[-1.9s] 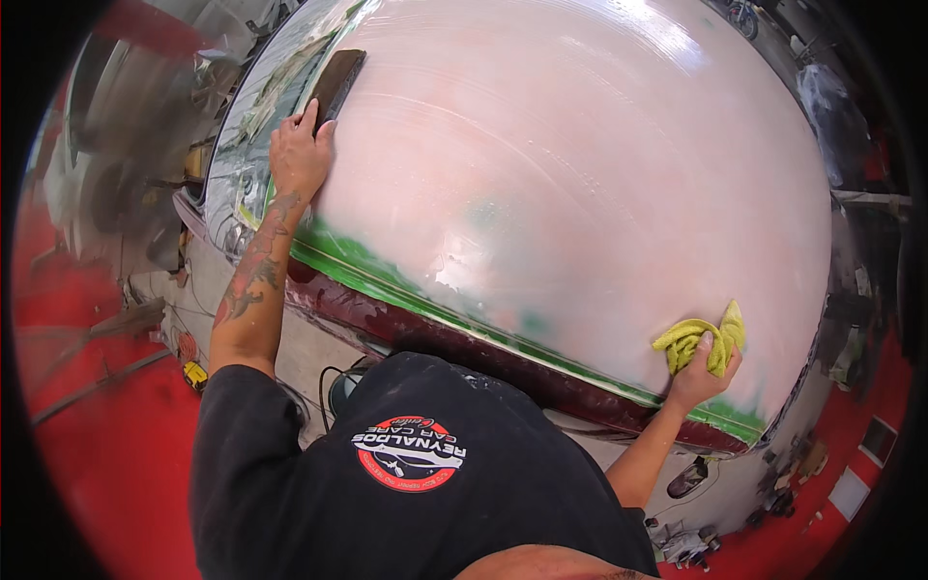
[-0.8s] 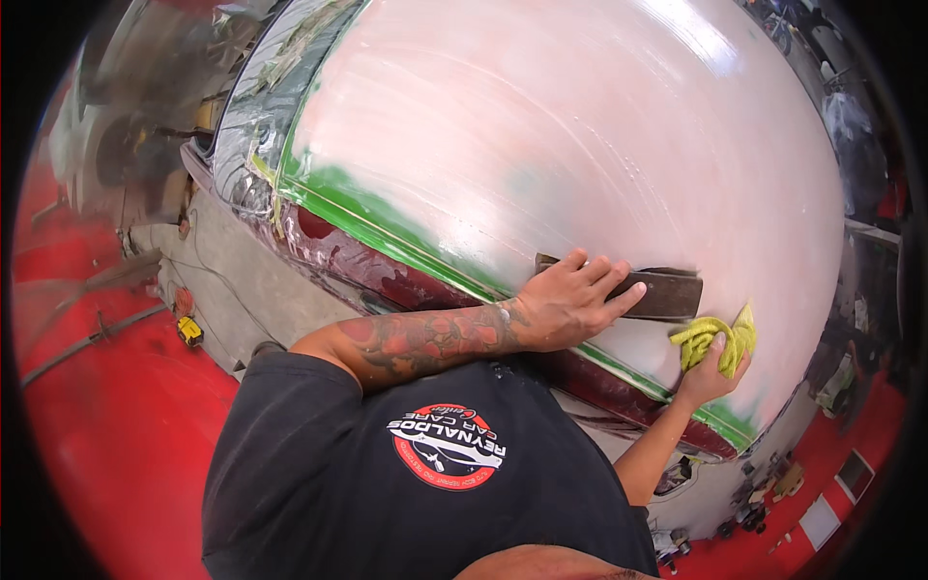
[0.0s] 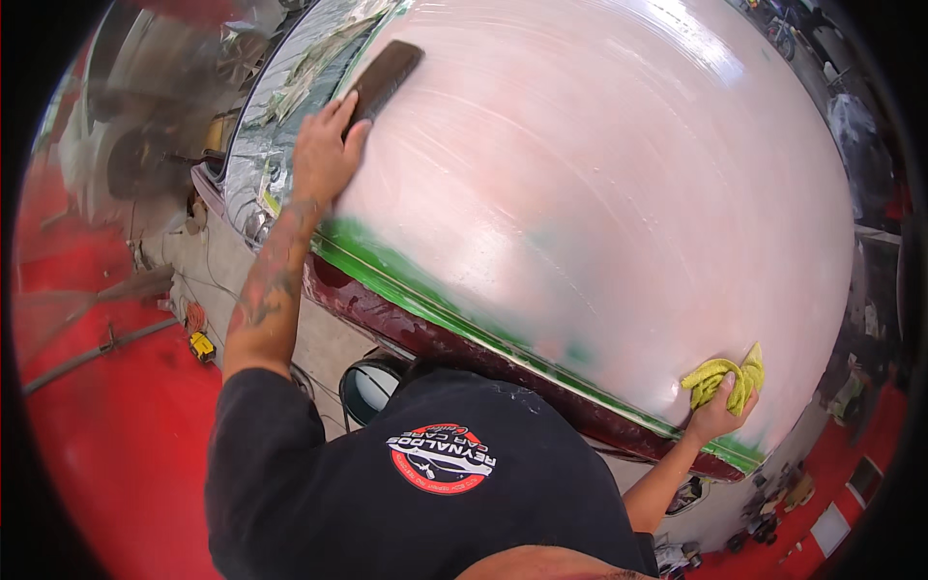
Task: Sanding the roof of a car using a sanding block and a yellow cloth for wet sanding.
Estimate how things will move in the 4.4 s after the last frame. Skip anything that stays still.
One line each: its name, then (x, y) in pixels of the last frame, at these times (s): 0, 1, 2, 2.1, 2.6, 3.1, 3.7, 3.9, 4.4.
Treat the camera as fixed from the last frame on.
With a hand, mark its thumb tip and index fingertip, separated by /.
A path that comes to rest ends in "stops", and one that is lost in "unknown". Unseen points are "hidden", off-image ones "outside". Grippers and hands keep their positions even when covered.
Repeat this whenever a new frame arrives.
dark sanding block with sandpaper: (367, 96) (772, 277) (777, 165) (790, 270) outside (792, 225) (427, 20) (524, 47) (725, 292)
yellow cloth: (725, 380) (718, 383) (734, 402) (735, 399) (734, 395) (734, 392) (738, 390) (736, 391) (750, 423)
left hand: (365, 126)/(355, 93) (764, 287)/(767, 275) (773, 181)/(770, 164) (785, 276)/(788, 263) outside (783, 240)/(789, 222) (447, 31)/(429, 9) (532, 70)/(519, 38) (699, 299)/(734, 285)
right hand: (733, 374)/(744, 375) (723, 382)/(735, 383) (742, 405)/(752, 411) (742, 404)/(752, 410) (741, 400)/(753, 408) (739, 396)/(753, 403) (745, 396)/(755, 404) (745, 395)/(755, 404) (765, 429)/(766, 429)

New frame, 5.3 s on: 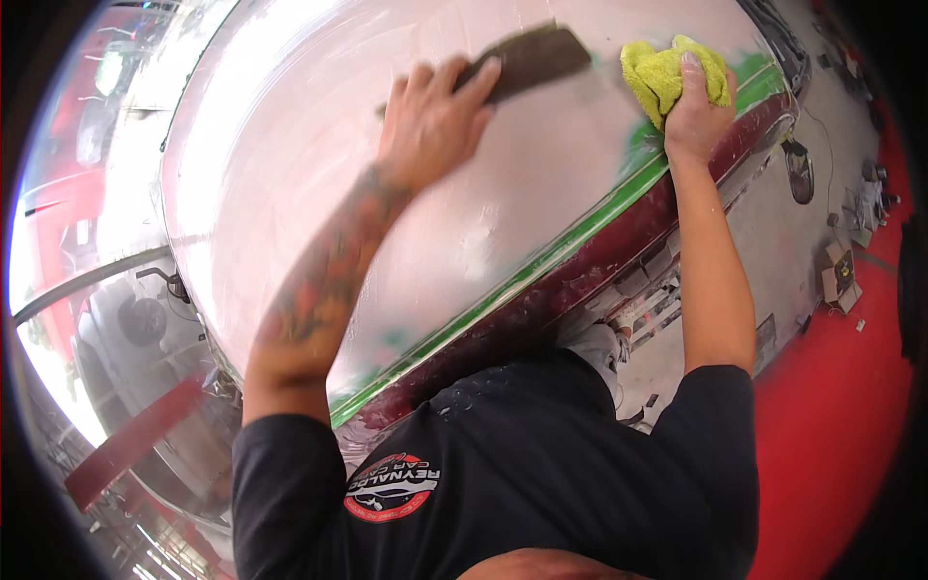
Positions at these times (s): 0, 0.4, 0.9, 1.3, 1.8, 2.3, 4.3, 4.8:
dark sanding block with sandpaper: (487, 77) (487, 166) (437, 257) (242, 360) (306, 422) (319, 433) (317, 434) (308, 428)
yellow cloth: (670, 77) (678, 83) (686, 77) (673, 65) (659, 4) (248, 118) (419, 161) (582, 79)
left hand: (474, 114)/(489, 67) (463, 208)/(487, 154) (439, 288)/(427, 241) (261, 358)/(242, 359) (305, 436)/(301, 422) (321, 455)/(319, 430) (322, 460)/(314, 429) (310, 445)/(302, 423)
right hand: (683, 51)/(695, 53) (695, 61)/(700, 58) (702, 54)/(705, 53) (688, 42)/(700, 43) outside (241, 142)/(231, 107) (443, 179)/(424, 143) (583, 93)/(591, 56)

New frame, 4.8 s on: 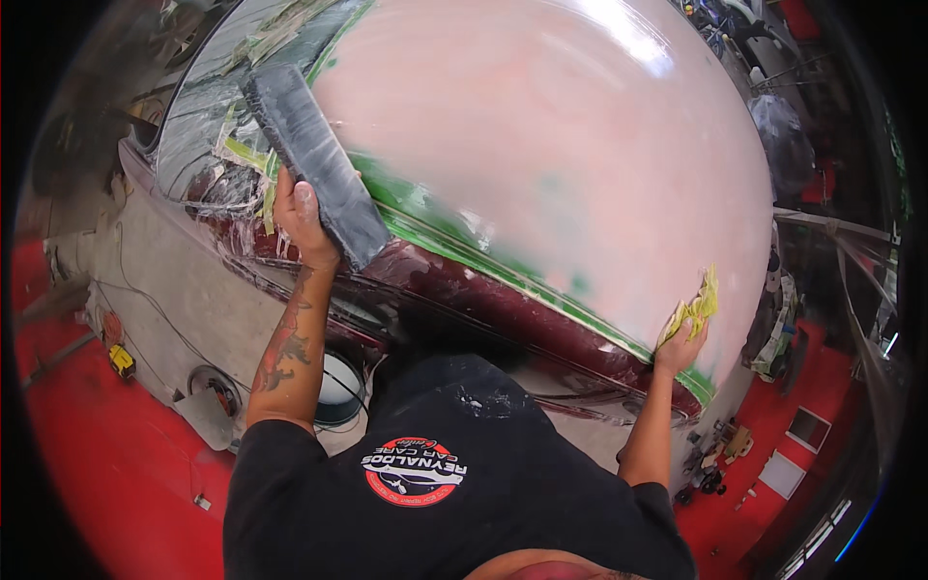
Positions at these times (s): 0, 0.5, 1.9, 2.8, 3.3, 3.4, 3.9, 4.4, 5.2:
dark sanding block with sandpaper: (319, 165) (291, 152) (313, 428) (326, 386) (344, 388) (348, 388) (313, 404) (324, 408) (371, 377)
yellow cloth: (692, 313) (402, 143) (705, 323) (339, 391) (340, 392) (340, 392) (341, 393) (321, 413) (316, 406)
left hand: (298, 180)/(309, 148) (272, 165)/(291, 144) (310, 434)/(300, 423) (331, 387)/(322, 382) (339, 366)/(337, 367) (344, 371)/(346, 372) (312, 406)/(308, 395) (305, 403)/(318, 393) (352, 380)/(343, 377)
right hand: (689, 318)/(701, 313) (380, 189)/(399, 141) (720, 331)/(716, 319) (334, 379)/(333, 364) (349, 353)/(350, 346) (355, 352)/(356, 347) (329, 380)/(330, 376) (309, 400)/(314, 401) (347, 366)/(357, 354)

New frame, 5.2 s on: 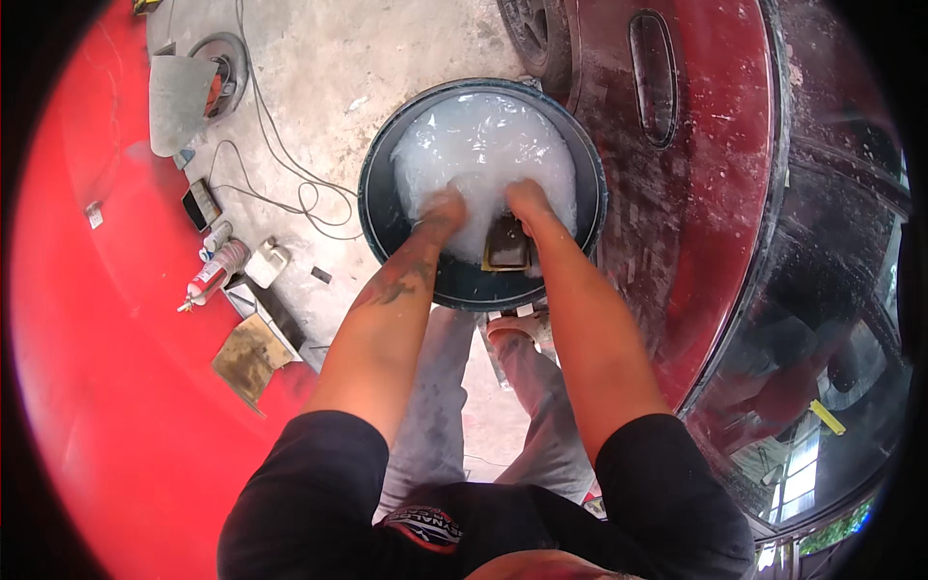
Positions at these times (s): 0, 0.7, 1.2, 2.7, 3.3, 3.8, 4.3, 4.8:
dark sanding block with sandpaper: (508, 239) (528, 240) (510, 245) hidden hidden hidden hidden hidden
yellow cloth: (435, 228) (427, 206) (450, 211) hidden hidden hidden hidden hidden
left hand: (470, 215)/(452, 195) (415, 199)/(412, 172) (462, 215)/(447, 196) unknown
right hand: (496, 193)/(512, 189) (525, 206)/(526, 196) (518, 196)/(503, 210) unknown

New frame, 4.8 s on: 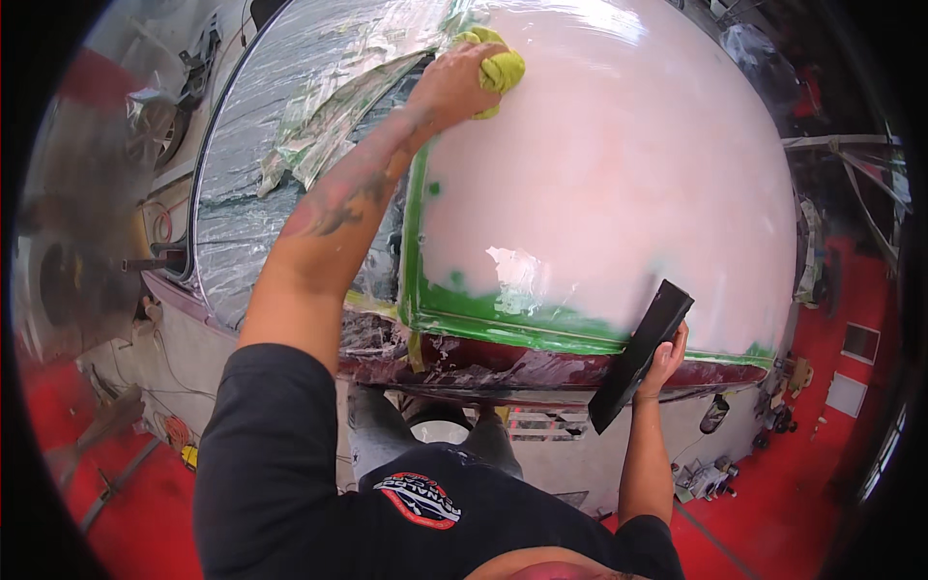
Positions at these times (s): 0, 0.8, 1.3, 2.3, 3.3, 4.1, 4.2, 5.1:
dark sanding block with sandpaper: (639, 357) (497, 275) (491, 278) (494, 239) (496, 238) (495, 286) (496, 290) (490, 255)
yellow cloth: (490, 68) (359, 179) (370, 185) (379, 190) (383, 190) (376, 194) (376, 194) (387, 193)
left hand: (498, 87)/(498, 42) (376, 164)/(344, 138) (376, 167)/(346, 140) (379, 161)/(343, 132) (378, 162)/(345, 135) (377, 163)/(345, 137) (375, 164)/(343, 138) (376, 159)/(336, 138)
right hand: (667, 341)/(671, 311) (489, 303)/(470, 256) (471, 299)/(450, 258) (469, 261)/(435, 227) (462, 248)/(429, 215) (474, 283)/(443, 250) (476, 305)/(444, 273) (464, 262)/(431, 234)

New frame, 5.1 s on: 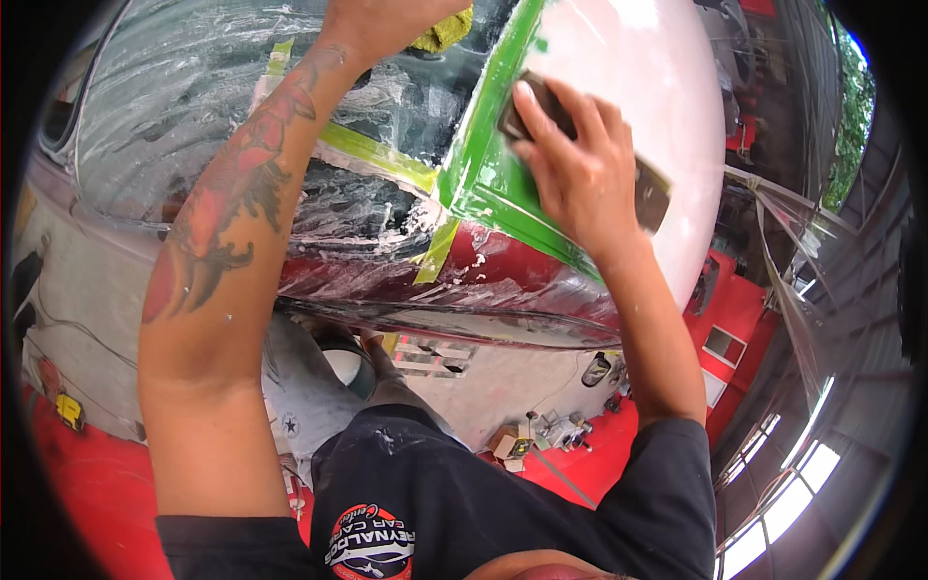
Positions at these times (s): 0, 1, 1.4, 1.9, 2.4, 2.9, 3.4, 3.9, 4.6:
dark sanding block with sandpaper: (583, 151) (587, 170) (587, 155) (617, 79) (607, 70) (597, 106) (624, 83) (624, 59) (636, 20)
yellow cloth: (442, 28) (436, 24) (434, 10) (444, 2) outside outside stops
left hand: outside outside outside outside outside outside (473, 2)/outside (469, 5)/outside (467, 10)/outside
right hand: (523, 148)/(515, 95) (527, 174)/(526, 123) (530, 150)/(527, 97) (560, 48)/(553, 7) (549, 54)/(555, 14) (521, 99)/(539, 58) (540, 60)/(554, 28) (542, 28)/(553, 1) outside

